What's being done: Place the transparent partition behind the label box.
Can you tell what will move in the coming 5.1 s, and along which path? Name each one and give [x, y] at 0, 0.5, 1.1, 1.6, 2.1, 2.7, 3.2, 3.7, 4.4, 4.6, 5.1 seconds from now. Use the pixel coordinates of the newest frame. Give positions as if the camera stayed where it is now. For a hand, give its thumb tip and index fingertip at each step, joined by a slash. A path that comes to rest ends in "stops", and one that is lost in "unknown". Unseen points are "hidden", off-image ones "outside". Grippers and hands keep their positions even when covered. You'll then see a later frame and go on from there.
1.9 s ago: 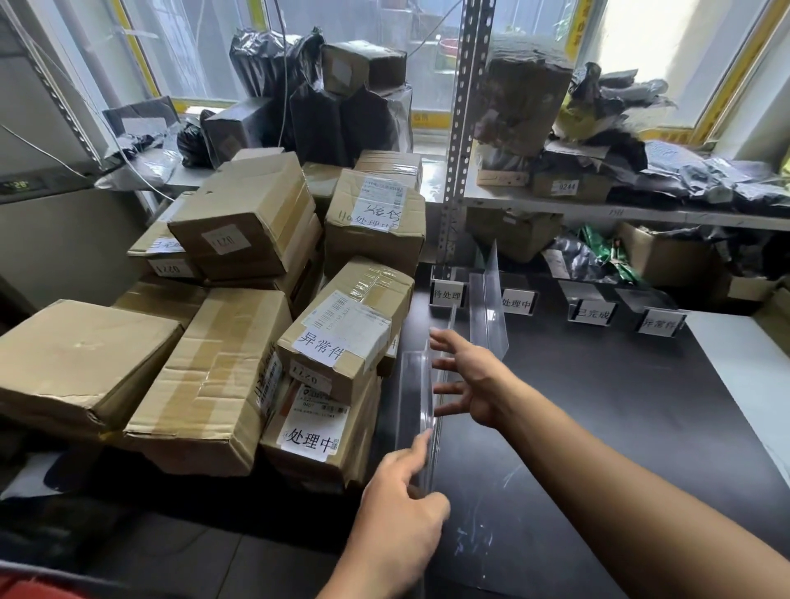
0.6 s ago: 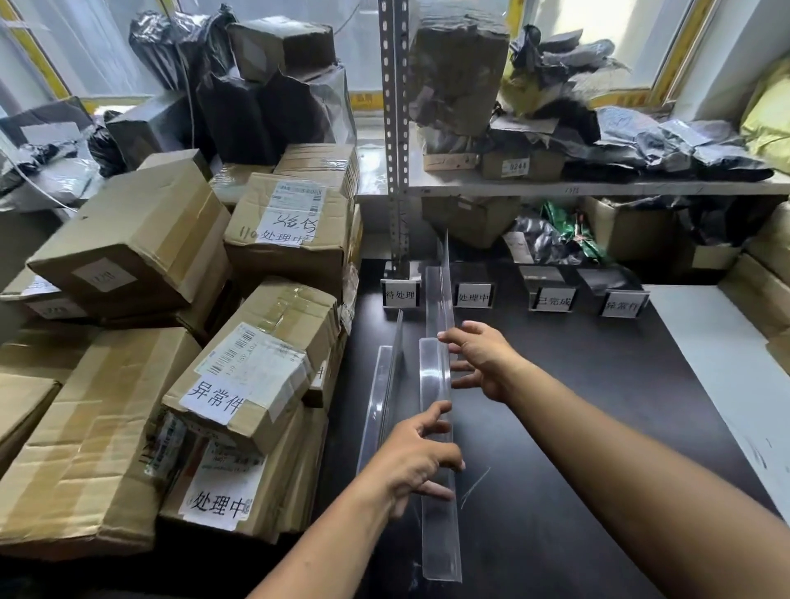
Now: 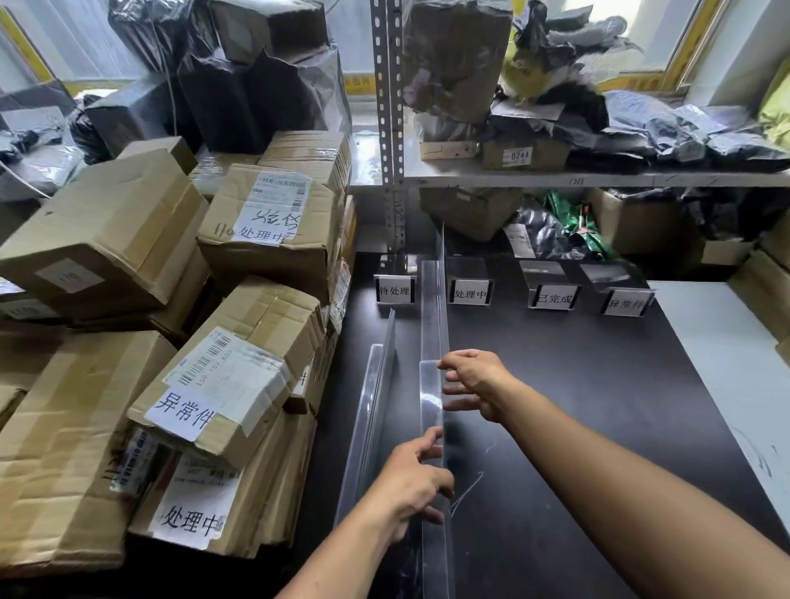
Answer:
transparent plastic partition: hidden hidden hidden hidden [357, 457] [352, 461] [340, 492] [326, 510] [491, 394] [548, 341] [533, 315]
left hand: [449, 485]/[444, 422] [455, 480]/[447, 418] [467, 478]/[448, 415] [443, 457]/[446, 419] [360, 481]/[360, 460] [343, 498]/[351, 467] [309, 553]/[323, 489] [301, 549]/[322, 485] [552, 427]/[524, 321] [620, 352]/[586, 282] [571, 315]/[553, 279]
right hand: [437, 365]/[439, 366] [443, 371]/[442, 375] [453, 370]/[448, 375] [459, 367]/[456, 354] [369, 402]/[370, 393] [369, 426]/[371, 397] [368, 427]/[374, 398] [341, 377]/[344, 380] [484, 235]/[470, 239] [546, 229]/[537, 215] [539, 244]/[535, 233]

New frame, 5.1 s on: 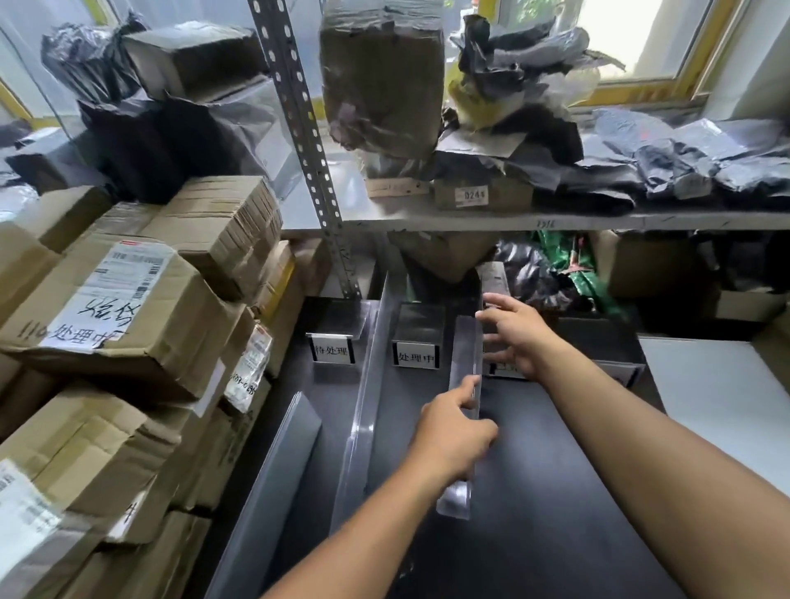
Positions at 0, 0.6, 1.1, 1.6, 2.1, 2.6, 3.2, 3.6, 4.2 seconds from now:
transparent plastic partition: [464, 405] [468, 377] [467, 387] stops
left hand: [490, 428]/[482, 368] [487, 409]/[479, 359] [465, 369]/[456, 359] [342, 406]/[341, 397] [197, 577]/[224, 527] outside outside outside outside
right hand: [477, 315]/[476, 298] [477, 315]/[476, 300] [494, 314]/[488, 305] [440, 385]/[442, 373] [262, 552]/[276, 525] outside/[217, 574] outside/[225, 565] outside/[209, 561] [149, 508]/[191, 487]

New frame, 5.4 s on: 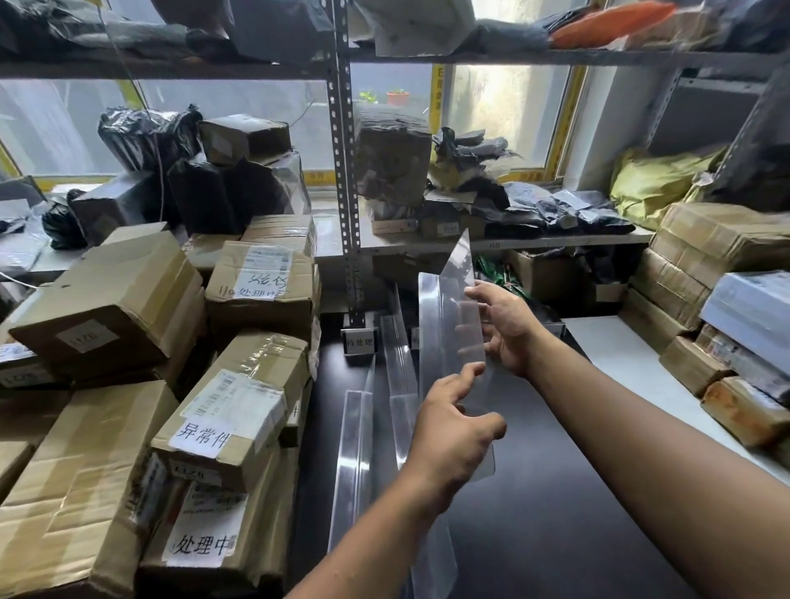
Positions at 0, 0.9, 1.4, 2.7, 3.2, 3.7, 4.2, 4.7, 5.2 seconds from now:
transparent plastic partition: [452, 371] [494, 447] [501, 450] [511, 459] [508, 467] stops
transparent plastic partition: hidden hidden hidden hidden hidden hidden [350, 484] [343, 493] [334, 512]
left hand: [499, 419]/[488, 354] [539, 482]/[546, 435] [540, 500]/[536, 452] [561, 482]/[519, 440] [455, 400]/[449, 381] [353, 453]/[351, 438] [374, 519]/[356, 500] [338, 524]/[344, 522] [322, 537]/[324, 490]
right hand: [466, 291]/[455, 286] [488, 383]/[490, 364] [495, 385]/[495, 365] [505, 373]/[508, 368] [490, 348]/[490, 348] [398, 397]/[400, 390] [363, 452]/[364, 421] [345, 471]/[349, 438] [341, 478]/[336, 465]

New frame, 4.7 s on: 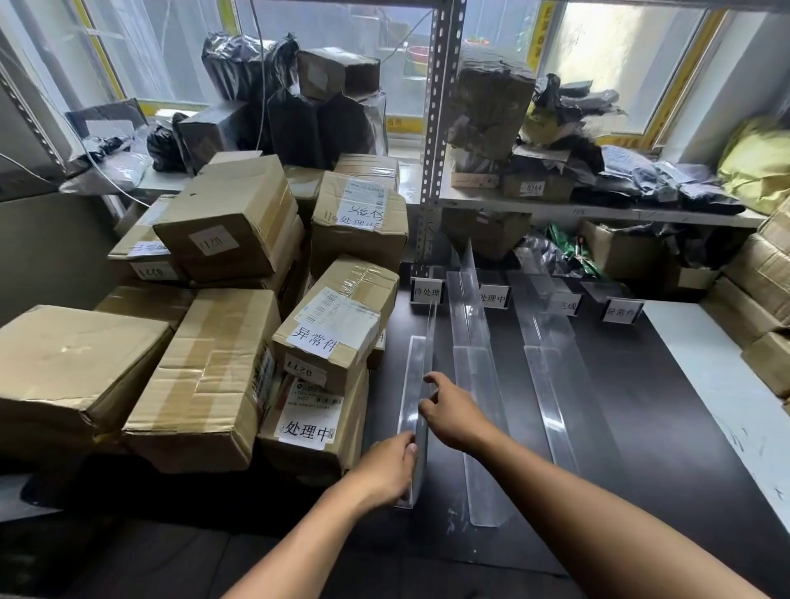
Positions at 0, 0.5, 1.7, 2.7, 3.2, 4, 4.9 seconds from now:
transparent plastic partition: [416, 417] [407, 432] [410, 411] [624, 288] [642, 293] [611, 324] [607, 321]
left hand: [415, 440]/[416, 442] [398, 449]/[399, 412] [436, 441]/[437, 396] [698, 317]/[682, 268] [712, 310]/[693, 275] [666, 327]/[647, 306] [662, 311]/[629, 305]
right hand: [422, 398]/[424, 371] [418, 403]/[411, 392] [421, 331]/[419, 330] [642, 215]/[632, 219] [652, 243]/[648, 241] [620, 277]/[610, 271] [644, 293]/[636, 290]

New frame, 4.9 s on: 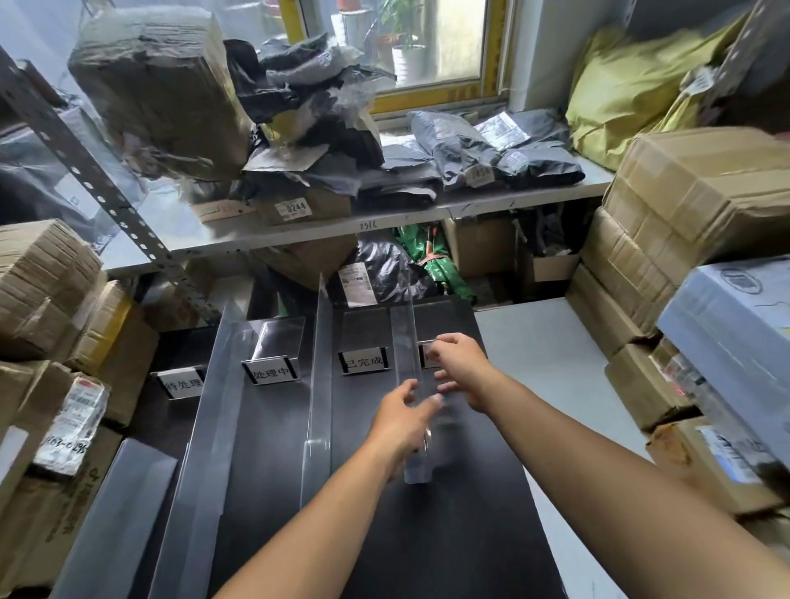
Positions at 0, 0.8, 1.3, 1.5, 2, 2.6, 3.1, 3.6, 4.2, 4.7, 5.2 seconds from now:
left hand: [439, 389]/[413, 373] [157, 471]/[184, 442] outside outside outside outside outside outside outside outside outside
right hand: [431, 351]/[429, 343] [258, 412]/[264, 398] outside/[20, 558] outside/[36, 548] outside/[57, 556] outside/[41, 556] outside/[15, 582] outside outside outside outside

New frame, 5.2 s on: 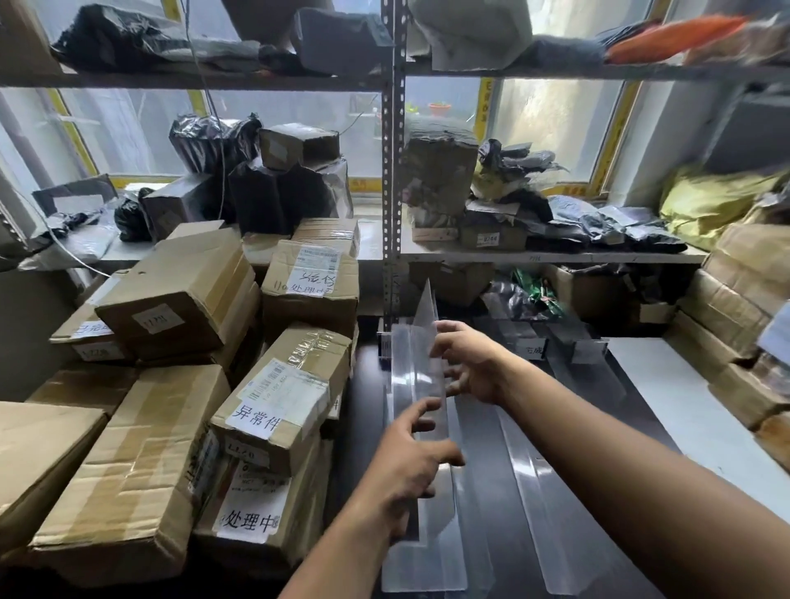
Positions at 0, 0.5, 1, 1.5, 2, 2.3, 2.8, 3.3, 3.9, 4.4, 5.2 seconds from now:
transparent plastic partition: [420, 414] [565, 359] [623, 427] [616, 464] [624, 471] [624, 472] [621, 464] stops
transparent plastic partition: [422, 519] [422, 519] [422, 519] [422, 519] [422, 519] [422, 519] [422, 519] [427, 479] [373, 485] [380, 480] [373, 469]
left hand: [462, 450]/[447, 389] [635, 399]/[609, 344] [702, 446]/[655, 400] [682, 490]/[638, 441] [703, 499]/[658, 448] [707, 499]/[666, 450] [584, 408]/[591, 389] [397, 501]/[394, 469] [357, 521]/[360, 503] [398, 480]/[394, 479] [360, 497]/[352, 465]
right hand: [431, 355]/[420, 330] [574, 306]/[566, 281] [632, 370]/[616, 351] [634, 383]/[622, 373] [641, 388]/[630, 392] [640, 390]/[630, 393] [636, 352]/[626, 354] [480, 385]/[472, 383] [418, 421]/[421, 410] [394, 426]/[387, 425] [388, 441]/[385, 413]

